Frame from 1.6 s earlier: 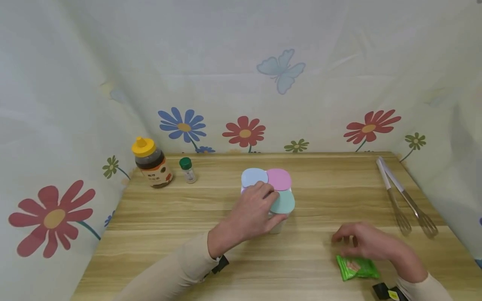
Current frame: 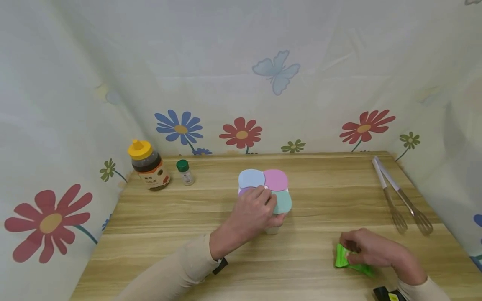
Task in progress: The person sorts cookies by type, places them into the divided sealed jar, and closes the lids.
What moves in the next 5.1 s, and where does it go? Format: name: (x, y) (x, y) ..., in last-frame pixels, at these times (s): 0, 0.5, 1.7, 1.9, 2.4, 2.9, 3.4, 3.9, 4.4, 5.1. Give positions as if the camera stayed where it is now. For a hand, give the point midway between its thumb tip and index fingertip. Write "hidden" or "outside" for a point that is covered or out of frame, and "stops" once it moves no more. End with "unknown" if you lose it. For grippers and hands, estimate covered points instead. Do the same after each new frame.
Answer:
green cookie packet: (352, 261) (348, 253) (334, 237) (332, 235) (328, 228) (326, 222) (324, 217) (320, 207) (314, 206) (306, 202)
mint green jar lid: (280, 201) (280, 197) (276, 193) (274, 193) (273, 190) (272, 189) stops
left hand: (273, 205) (271, 203) (269, 196) (268, 195) (267, 194) stops
right hand: (337, 254) (333, 247) (325, 229) (324, 228) (324, 222) (322, 219) (321, 215) (317, 207) (312, 204) (307, 200)

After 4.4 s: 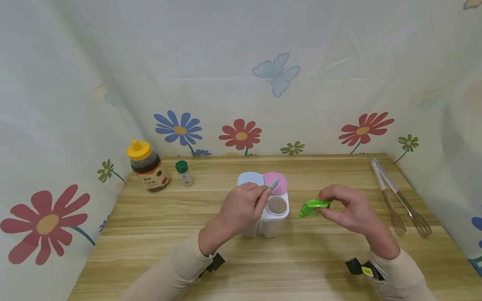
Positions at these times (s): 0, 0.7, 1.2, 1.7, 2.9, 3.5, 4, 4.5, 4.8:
green cookie packet: (313, 207) (306, 204) (295, 200) (285, 198) (278, 204) (278, 211) stops
mint green jar lid: (272, 187) (271, 187) (272, 186) (272, 186) (272, 186) (273, 187) (274, 192) (277, 195) (279, 199)
left hand: (265, 192) (264, 192) (265, 193) (265, 193) (265, 192) (265, 193) (268, 196) (269, 199) (270, 201)
right hand: (312, 206) (307, 202) (296, 197) (288, 196) (276, 204) (280, 204) (283, 204) (285, 200) (288, 197)

